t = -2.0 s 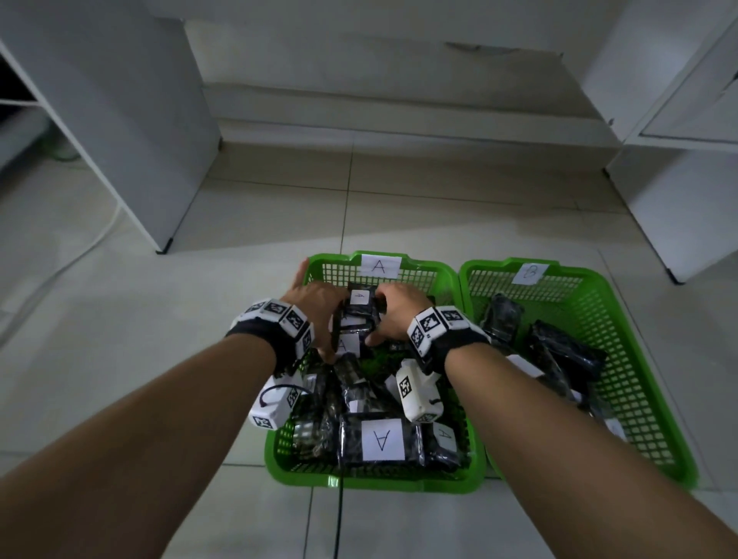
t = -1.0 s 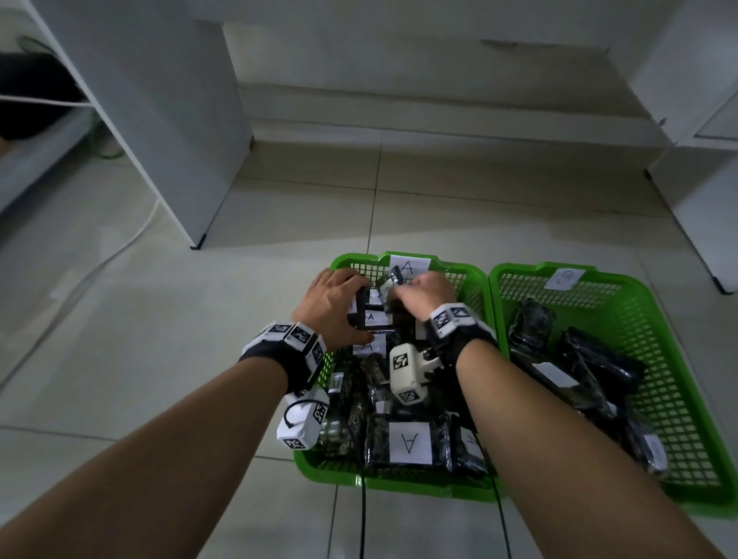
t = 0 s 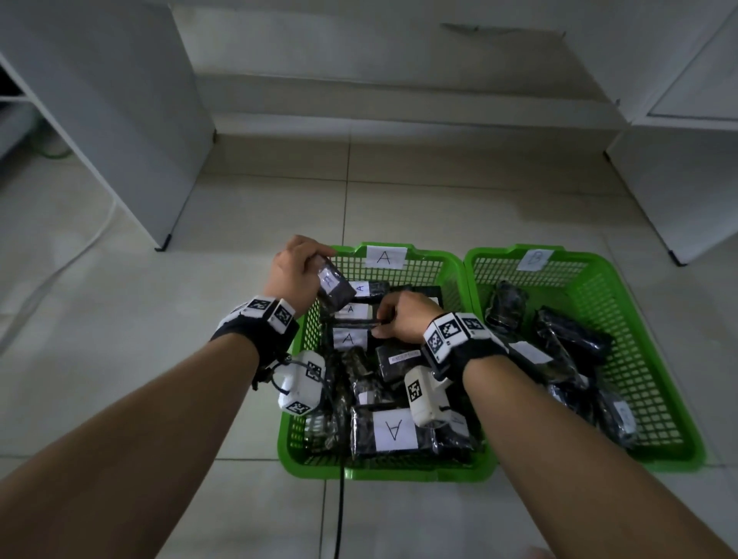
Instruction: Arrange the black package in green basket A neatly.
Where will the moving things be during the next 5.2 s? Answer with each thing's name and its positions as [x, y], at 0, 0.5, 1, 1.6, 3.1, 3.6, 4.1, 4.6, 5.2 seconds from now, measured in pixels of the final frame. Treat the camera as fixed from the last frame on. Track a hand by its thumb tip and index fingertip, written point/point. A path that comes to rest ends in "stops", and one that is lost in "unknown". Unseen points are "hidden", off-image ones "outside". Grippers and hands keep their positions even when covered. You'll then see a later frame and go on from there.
black package with small A label: [333, 285] [352, 265] [375, 290] [374, 288] [373, 292] [358, 289] stops
black package with wide A label: [409, 293] [418, 269] [441, 272] [421, 288] [403, 291] [415, 291] stops
flat black package with small label: [401, 361] [401, 361] [401, 361] [401, 361] [401, 361] [422, 375] [445, 390] [464, 403] [459, 395]
left hand: [318, 259]/[331, 258] [331, 259]/[338, 247] [358, 294]/[376, 285] [352, 302]/[369, 294] [355, 305]/[375, 305] [340, 368]/[366, 357] [349, 366]/[368, 341] [404, 353]/[405, 351] [397, 358]/[403, 340]
right hand: [371, 333]/[380, 322] [450, 273]/[440, 281] [471, 285]/[458, 289] [454, 286]/[443, 287] [419, 298]/[414, 294] [406, 356]/[399, 344] [434, 351]/[419, 333] [454, 380]/[451, 366] [414, 392]/[436, 375]

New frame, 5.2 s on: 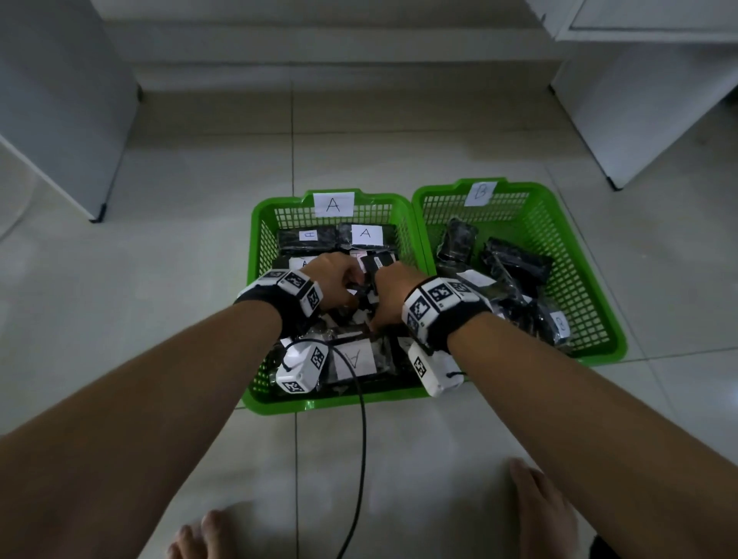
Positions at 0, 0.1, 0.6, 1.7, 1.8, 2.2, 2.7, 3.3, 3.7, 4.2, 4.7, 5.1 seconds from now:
flat black package with small label: [369, 286] [368, 282] [399, 284] [358, 229] [347, 228] [271, 240] [217, 248] [295, 293] [295, 277] [301, 288] [310, 282] [310, 292]
small glossy black package: hidden hidden hidden hidden hidden [312, 311] [294, 354] [369, 277] [361, 246] [368, 266] [374, 289] [370, 255]
left hand: [353, 299]/[358, 282] [350, 303]/[358, 286] [310, 282]/[314, 253] [300, 230]/[312, 234] [304, 217]/[312, 221] [259, 243]/[257, 229] [199, 246]/[201, 238] [287, 278]/[290, 278] [285, 269]/[293, 256] [299, 301]/[287, 282] [304, 297]/[301, 275] [303, 292]/[307, 290]
right hand: [370, 327]/[389, 309] [381, 312]/[395, 303] [408, 266]/[403, 255] [384, 238]/[377, 218] [375, 237]/[369, 216] [330, 273]/[327, 268] [291, 332]/[298, 318] [398, 275]/[402, 275] [384, 245]/[393, 252] [357, 295]/[351, 271] [369, 290]/[388, 269] [389, 259]/[387, 247]

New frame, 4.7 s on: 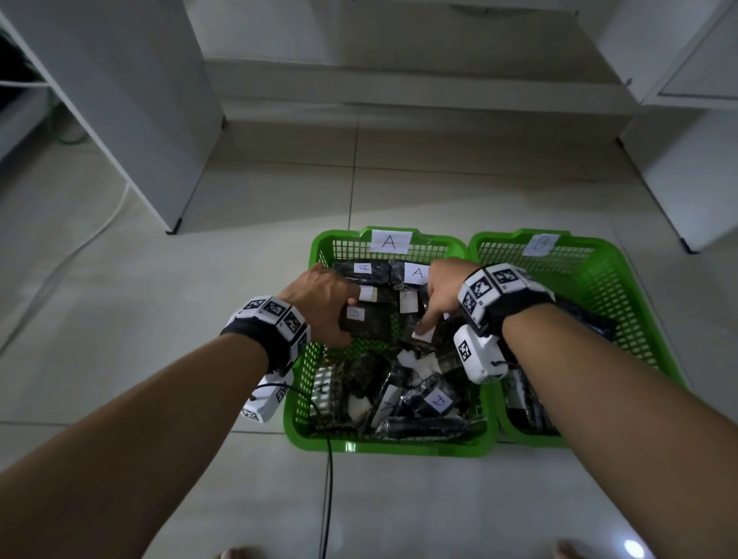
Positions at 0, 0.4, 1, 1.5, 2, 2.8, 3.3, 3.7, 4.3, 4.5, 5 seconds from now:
small glossy black package: [424, 331] [422, 295] [440, 307] hidden hidden hidden hidden hidden hidden hidden hidden
slim black package with small label: hidden hidden hidden [330, 265] [298, 256] [315, 250] [317, 249] [319, 243] [351, 265] [358, 269] [372, 272]
olive-dark package with A label: hidden hidden hidden hidden [325, 394] [348, 311] [347, 315] [349, 313] stops
left hand: [354, 330]/[352, 308] [351, 324]/[355, 322] [362, 293]/[363, 294] [331, 254]/[326, 269] [288, 246]/[298, 260] [304, 243]/[316, 259] [305, 242]/[316, 256] [306, 239]/[316, 256] [347, 280]/[345, 240] [350, 282]/[352, 239] [343, 299]/[342, 253]
right hand: [419, 332]/[441, 313] [441, 302]/[440, 289] [436, 299]/[435, 291] [367, 302]/[371, 295] [335, 365]/[340, 356] [367, 319]/[376, 310] [367, 315]/[381, 317] [364, 305]/[383, 313] [379, 312]/[393, 311] [380, 298]/[379, 255] [396, 296]/[394, 275]

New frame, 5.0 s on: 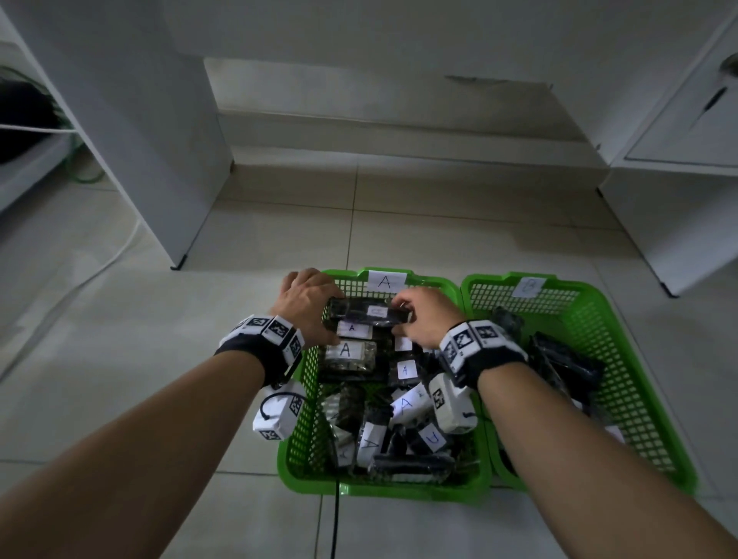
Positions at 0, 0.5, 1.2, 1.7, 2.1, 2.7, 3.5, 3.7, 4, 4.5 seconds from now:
slim black package with small label: [369, 312] [349, 324] [351, 327] stops
black roll package with A label: hidden hidden [419, 407] [419, 407] [419, 407] [409, 380] [319, 303] [319, 307] [320, 321] [364, 447]
small square black package with A label: [407, 371] [407, 371] [407, 371] [407, 371] [412, 381] [384, 321] [297, 277] [293, 281] [298, 291] [347, 321]
narrow black package with A label: [371, 438] [371, 438] [371, 438] [371, 438] [371, 438] [371, 438] [371, 438] [340, 455] [355, 401] [457, 326]
left hand: [341, 338]/[341, 292] [344, 343]/[348, 305] [368, 338]/[361, 320] [399, 366]/[404, 353] [407, 390]/[403, 363] [383, 313]/[381, 316] [322, 292]/[317, 294] [321, 297]/[315, 297] [328, 319]/[324, 319] [428, 402]/[393, 410]
right hand: [391, 335]/[390, 315] [370, 334]/[368, 317] [448, 339]/[438, 324] [443, 360]/[442, 332] [444, 409]/[426, 377] [435, 352]/[427, 335] [362, 355]/[365, 363] [330, 441]/[351, 427] [360, 386]/[361, 380] [451, 321]/[455, 325]

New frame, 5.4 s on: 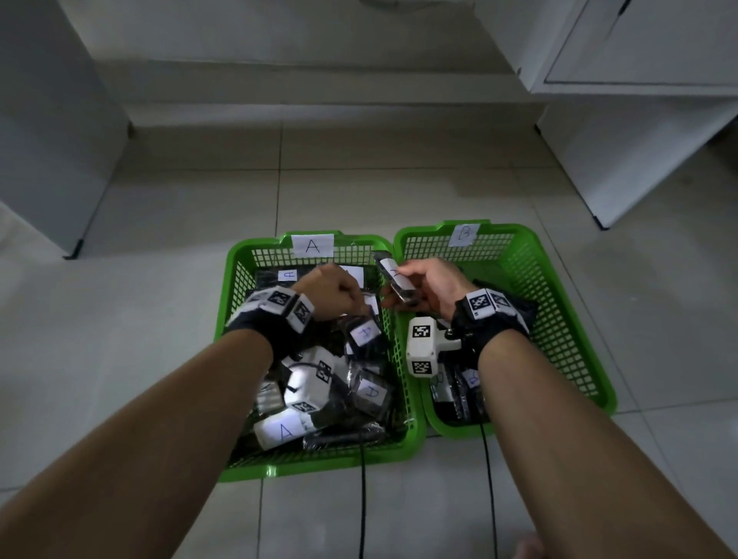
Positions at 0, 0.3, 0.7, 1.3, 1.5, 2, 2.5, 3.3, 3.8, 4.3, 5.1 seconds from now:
black roll package with A label: [295, 424] [295, 424] [295, 424] [295, 424] [295, 424] [295, 424] [295, 424] [295, 424] [295, 424] [295, 424] [310, 414]
small square black package with A label: [363, 334] [306, 274] [289, 269] [292, 275] [292, 270] [338, 267] [365, 248] [348, 272] stops
narrow black package with A label: [395, 278] [369, 263] [332, 298] [335, 300] [342, 302] stops
left hand: [358, 302]/[359, 306] [287, 263]/[288, 273] [262, 273]/[273, 279] [268, 269]/[275, 279] [271, 262]/[277, 272] [294, 289]/[294, 285] [303, 316]/[293, 298] [331, 319]/[320, 314] [325, 393]/[322, 383] [332, 398]/[326, 386] [329, 411]/[338, 389]
right hand: [400, 273]/[388, 282] [361, 258]/[374, 273] [355, 294]/[346, 284] [357, 305]/[353, 284] [357, 293]/[352, 272] [349, 272]/[349, 253] [352, 270]/[369, 253] [367, 277]/[362, 270] [355, 345]/[347, 332] [372, 358]/[362, 342] [352, 351]/[355, 319]

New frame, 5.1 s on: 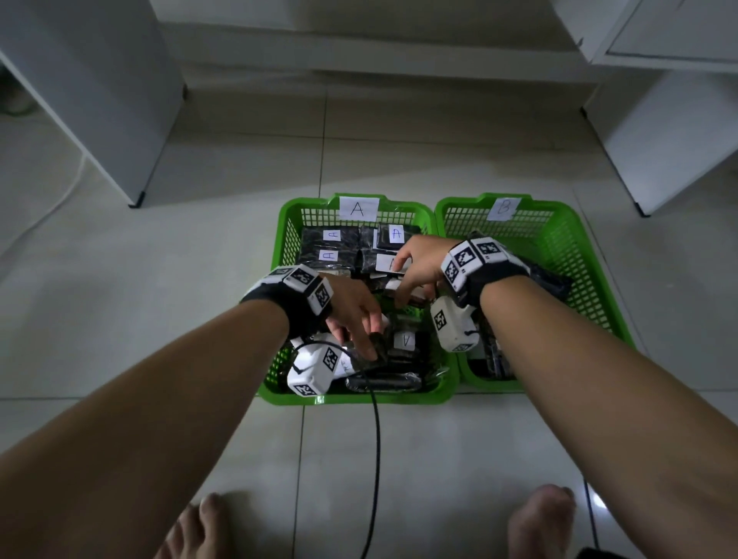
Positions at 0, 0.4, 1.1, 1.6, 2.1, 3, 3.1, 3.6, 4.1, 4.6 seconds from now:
black roll package with A label: [357, 355] [343, 263] [368, 214] [336, 198] [353, 221] [348, 231] [348, 231] [333, 229] [340, 228] [340, 228]
small black package with white A label: [400, 287] [394, 252] [419, 198] [389, 210] [387, 213] [401, 218] [401, 220] [365, 234] [318, 259] [314, 257]
left hand: [373, 355]/[380, 339] [326, 220]/[341, 213] [343, 244]/[336, 225] [366, 226]/[326, 195] [340, 232]/[339, 198] [325, 241]/[322, 218] [325, 241]/[323, 222] [302, 228]/[310, 218] [315, 278]/[315, 247] [313, 273]/[309, 251]
right hand: [395, 307]/[397, 280] [378, 243]/[396, 247] [416, 174]/[409, 192] [378, 184]/[371, 209] [360, 198]/[379, 209] [408, 217]/[416, 215] [406, 221]/[417, 217] [380, 235]/[386, 223] [328, 259]/[337, 250] [343, 260]/[341, 259]

